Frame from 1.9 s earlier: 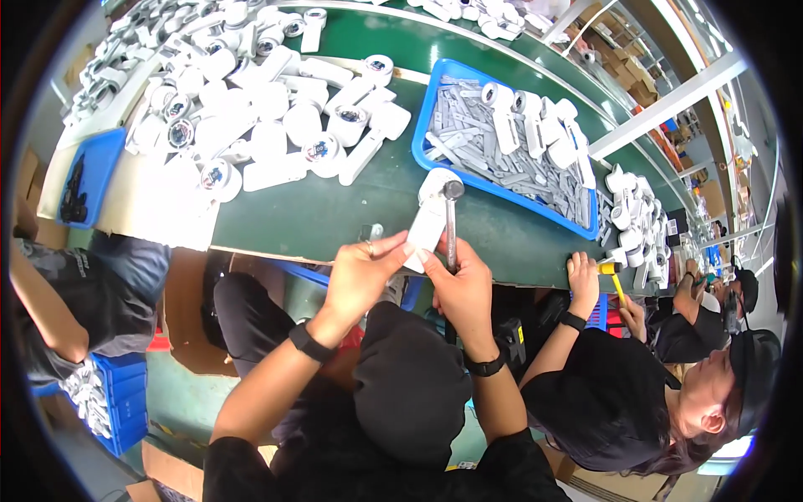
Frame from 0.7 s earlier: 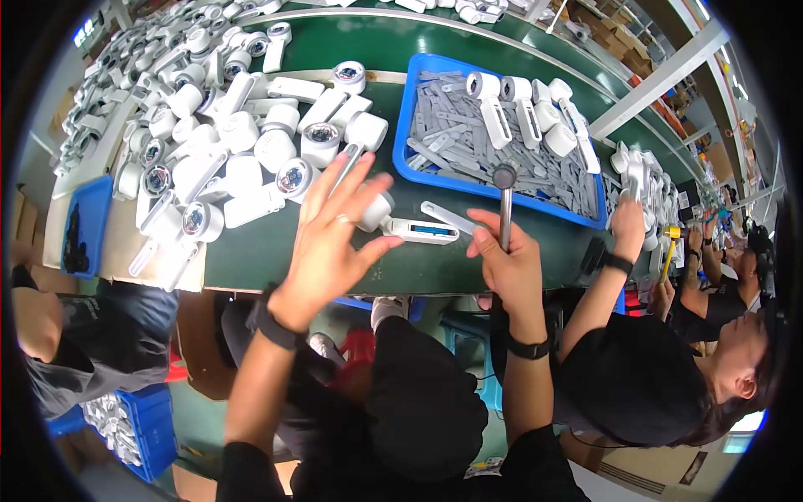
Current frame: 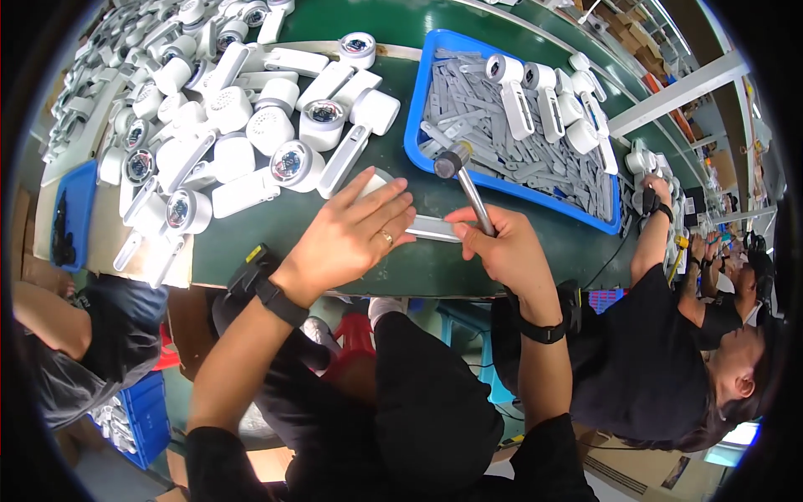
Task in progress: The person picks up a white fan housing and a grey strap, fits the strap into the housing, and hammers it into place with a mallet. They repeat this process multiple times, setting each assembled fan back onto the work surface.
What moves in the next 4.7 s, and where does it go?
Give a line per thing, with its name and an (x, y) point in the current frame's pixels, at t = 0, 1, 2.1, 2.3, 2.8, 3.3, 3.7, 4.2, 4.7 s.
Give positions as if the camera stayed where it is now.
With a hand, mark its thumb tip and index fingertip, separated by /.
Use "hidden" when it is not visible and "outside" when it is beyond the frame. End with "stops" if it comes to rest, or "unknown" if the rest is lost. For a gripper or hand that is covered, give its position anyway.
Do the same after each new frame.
mallet with metal shaft: (476, 205) (495, 219) (490, 275) (510, 276) (437, 268) (404, 248) (409, 251) (509, 219) (492, 225)
white fan housing: (408, 218) (425, 221) (417, 227) (395, 230) (379, 227) (370, 217) (368, 222) (377, 215) (366, 216)
grey strap: (432, 227) (449, 229) (439, 233) (417, 234) (362, 237) (355, 226) (354, 230) (359, 220) (344, 221)
left hand: (404, 240)/(409, 218) (425, 234)/(436, 221) (413, 232)/(427, 219) (370, 258)/(375, 254) (351, 277)/(348, 248) (344, 255)/(336, 235) (345, 253)/(339, 234) (347, 247)/(339, 229) (332, 236)/(329, 217)
right hand: (457, 228)/(448, 218) (485, 232)/(474, 213) (497, 283)/(473, 262) (518, 289)/(492, 265) (456, 280)/(422, 260) (420, 261)/(385, 251) (416, 265)/(387, 265) (489, 235)/(482, 240) (475, 238)/(475, 248)

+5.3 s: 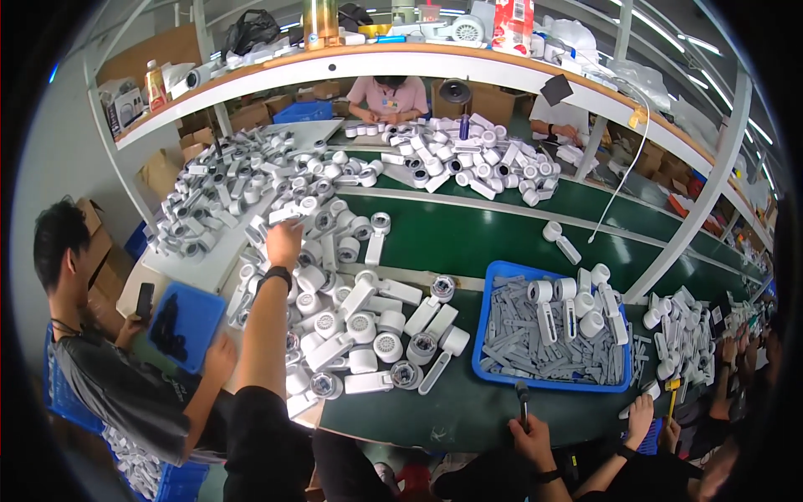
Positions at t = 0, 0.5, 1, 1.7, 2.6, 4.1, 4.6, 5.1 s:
mallet with metal shaft: (524, 410) (517, 413) (513, 401) (546, 407) (542, 407) (550, 423) (548, 415) (538, 414)
white fan housing: (543, 310) (543, 310) (543, 310) (552, 309) (491, 413) (506, 419) (498, 417) (493, 416)
left hand: (304, 226)/(298, 221) (339, 343)/(343, 324) (426, 457)/(430, 443) (528, 319)/(548, 310) (485, 422)/(496, 407) (488, 425)/(501, 421) (490, 422)/(493, 405) (491, 423)/(498, 405)
right hand: (512, 423)/(515, 429) (508, 424)/(512, 429) (507, 414)/(511, 419) (537, 412)/(529, 419) (529, 416)/(527, 406) (530, 434)/(522, 430) (532, 424)/(531, 419) (525, 425)/(523, 419)

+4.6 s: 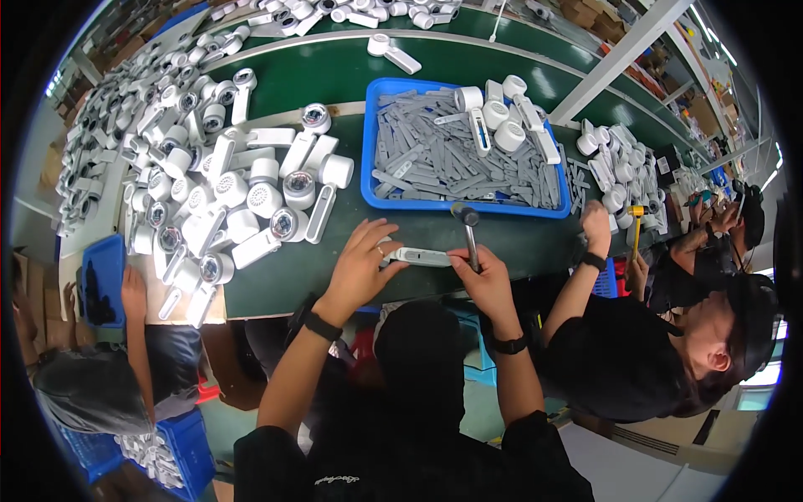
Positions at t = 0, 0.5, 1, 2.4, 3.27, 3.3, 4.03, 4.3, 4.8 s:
mallet with metal shaft: (472, 245) (460, 245) (458, 243) (466, 281) (483, 270) (480, 271) (424, 269) (418, 272) (409, 267)
white fan housing: (408, 255) (402, 254) (406, 254) (416, 252) (365, 237) (365, 237) (396, 247) stops
grey strap: (422, 256) (419, 256) (423, 257) (430, 254) (349, 248) (349, 247) (382, 252) stops
left hand: (402, 262)/(399, 241) (403, 264)/(403, 239) (403, 265)/(402, 251) (407, 264)/(430, 256) (342, 276)/(359, 263) (341, 274)/(353, 258) (372, 268)/(368, 259) stops
right hand: (454, 258)/(452, 253) (446, 260)/(442, 254) (446, 258)/(442, 253) (468, 294)/(470, 266) (483, 289)/(478, 261) (480, 290)/(475, 261) (431, 288)/(426, 252) (425, 296)/(418, 260) (419, 288)/(410, 255)

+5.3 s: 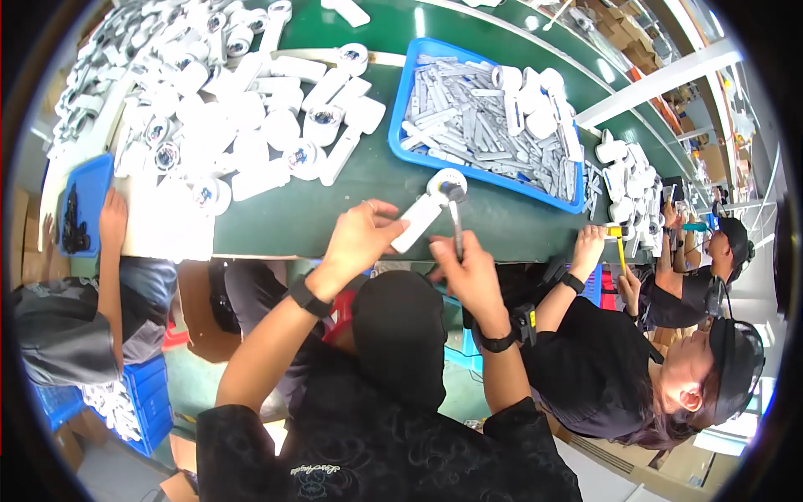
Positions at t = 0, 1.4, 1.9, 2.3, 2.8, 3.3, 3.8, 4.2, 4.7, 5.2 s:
mallet with metal shaft: (457, 228) (458, 189) (470, 214) (484, 214) (453, 207) (464, 206) (460, 207) (480, 248) (474, 251) (453, 234)
white fan housing: (428, 208) (404, 201) (407, 213) (412, 208) (403, 205) (407, 207) stops
grey strap: hidden (421, 190) (425, 212) (427, 212) (419, 211) (423, 213) (428, 213) (434, 214) (437, 214) (424, 209)
left hand: (403, 224)/(391, 217) (406, 178)/(405, 169) (403, 216)/(406, 192) (400, 217)/(398, 193) (401, 213)/(403, 194) (399, 215)/(405, 201) (413, 214)/(426, 201) (414, 217)/(425, 208) (417, 215)/(429, 206) (408, 216)/(425, 142)
right hand: (434, 247)/(449, 255) (446, 202)/(441, 194) (465, 224)/(461, 222) (462, 225)/(455, 218) (443, 221)/(435, 214) (448, 211)/(432, 214) (442, 211)/(431, 213) (488, 257)/(479, 231) (466, 264)/(460, 240) (453, 247)/(446, 221)

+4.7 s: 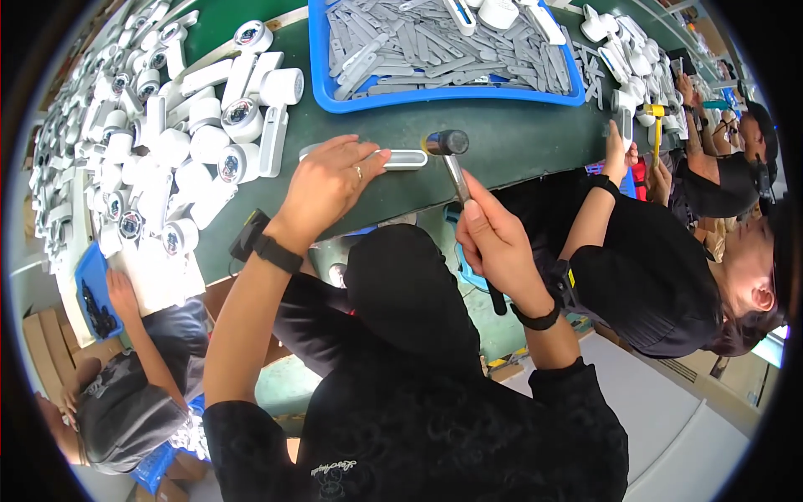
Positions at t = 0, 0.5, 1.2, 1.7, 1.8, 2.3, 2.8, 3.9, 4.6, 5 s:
mallet with metal shaft: (460, 186) (423, 177) (450, 162) (456, 128) (451, 124) (456, 142) (464, 138) (464, 127) (455, 138) (454, 143)
white fan housing: (376, 159) (368, 161) (363, 158) (149, 80) (105, 96) (95, 114) hidden hidden hidden hidden
white fan housing: (458, 11) (458, 11) (458, 11) (458, 11) (458, 11) (458, 11) (458, 11) (352, 172) stops
grey strap: (400, 158) (383, 160) (382, 157) hidden hidden hidden hidden hidden hidden hidden
left hand: (379, 168)/(387, 153) (374, 170)/(345, 89) (370, 170)/(349, 89) (156, 101)/(146, 103) (109, 110)/(101, 111) (92, 132)/(92, 124) (308, 10)/outside (337, 194)/(302, 165) (336, 34)/(338, 18) (355, 14)/(356, 7)
right hand: (453, 205)/(442, 177) (425, 195)/(412, 164) (456, 171)/(436, 155) (448, 145)/(442, 124) (443, 146)/(437, 124) (445, 160)/(441, 139) (448, 152)/(440, 137) (447, 140)/(440, 134) (441, 149)/(437, 147) (443, 152)/(439, 148)

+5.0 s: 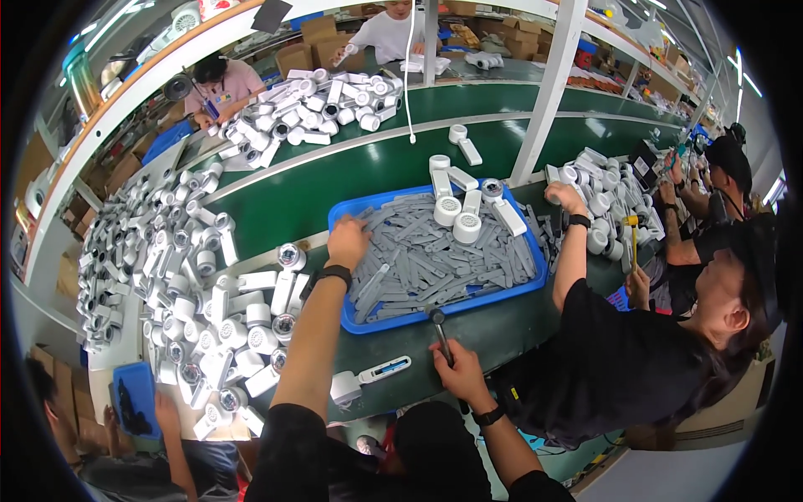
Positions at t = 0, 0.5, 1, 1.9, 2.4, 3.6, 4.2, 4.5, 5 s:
mallet with metal shaft: (444, 344) (444, 340) (440, 334) (442, 341) (453, 326) (415, 350) (409, 342) stops
grey strap: hidden (347, 210) (349, 244) (337, 253) (330, 259) (354, 355) (376, 382) (381, 384) (372, 392)
grey strap: hidden hidden hidden hidden (374, 263) (384, 368) stops
left hand: (363, 232)/(363, 224) (342, 226)/(350, 226) (352, 262)/(355, 259) (351, 238)/(355, 234) (366, 277)/(347, 275) (373, 378)/(352, 369) (372, 381)/(359, 376) stops
right hand: (436, 353)/(433, 349) (434, 351)/(432, 348) (433, 346)/(431, 344) (434, 351)/(432, 346) (444, 336)/(435, 338) (406, 366)/(399, 360) (404, 366)/(399, 361) (401, 357)/(405, 360) (397, 357)/(402, 361)

